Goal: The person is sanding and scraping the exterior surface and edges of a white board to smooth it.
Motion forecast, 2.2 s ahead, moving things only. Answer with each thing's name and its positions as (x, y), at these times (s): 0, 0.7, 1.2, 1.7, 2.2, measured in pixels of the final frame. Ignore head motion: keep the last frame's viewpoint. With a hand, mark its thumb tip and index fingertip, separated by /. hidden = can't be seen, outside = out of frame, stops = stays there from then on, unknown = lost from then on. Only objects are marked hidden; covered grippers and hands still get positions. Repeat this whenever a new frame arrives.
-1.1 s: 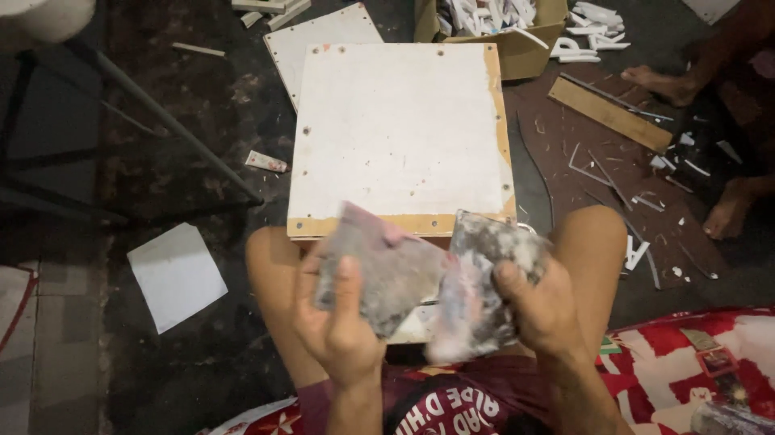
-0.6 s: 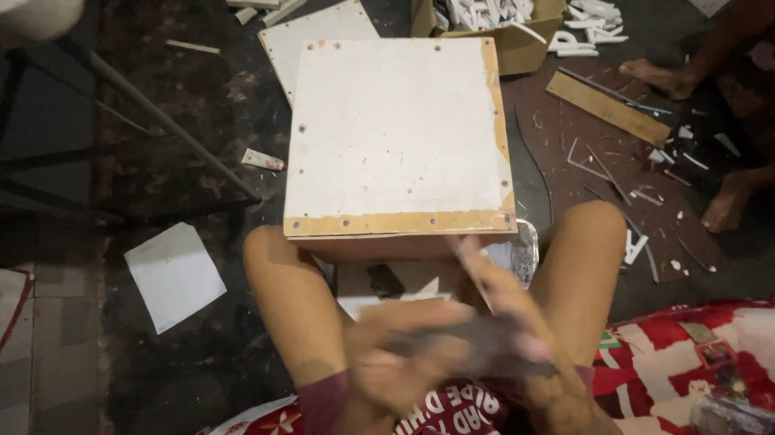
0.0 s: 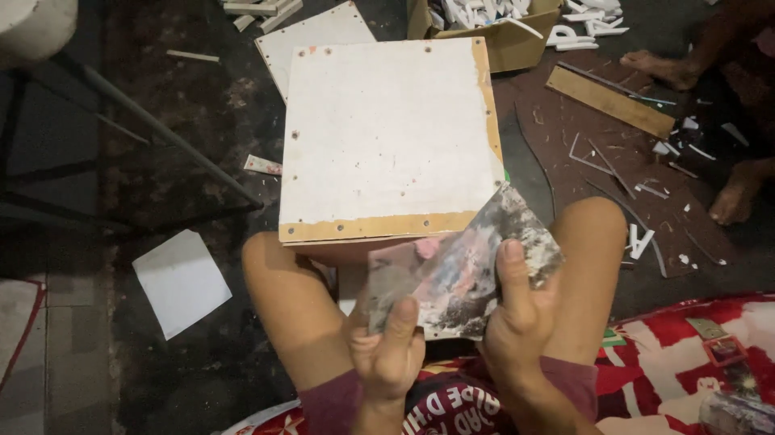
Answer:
small gray putty scraper: (395, 275) (394, 257) (441, 252) (447, 256) (445, 257)
dark putty-smeared mixing plate: (486, 266) (484, 258) (499, 254) (498, 266) (510, 270)
left hand: (409, 308)/(408, 295) (398, 291)/(390, 248) (442, 312)/(460, 270) (422, 308)/(446, 269) (431, 311)/(457, 270)
right hand: (515, 254)/(512, 232) (524, 252)/(508, 261) (517, 266)/(493, 295) (519, 272)/(494, 284) (550, 267)/(525, 240)

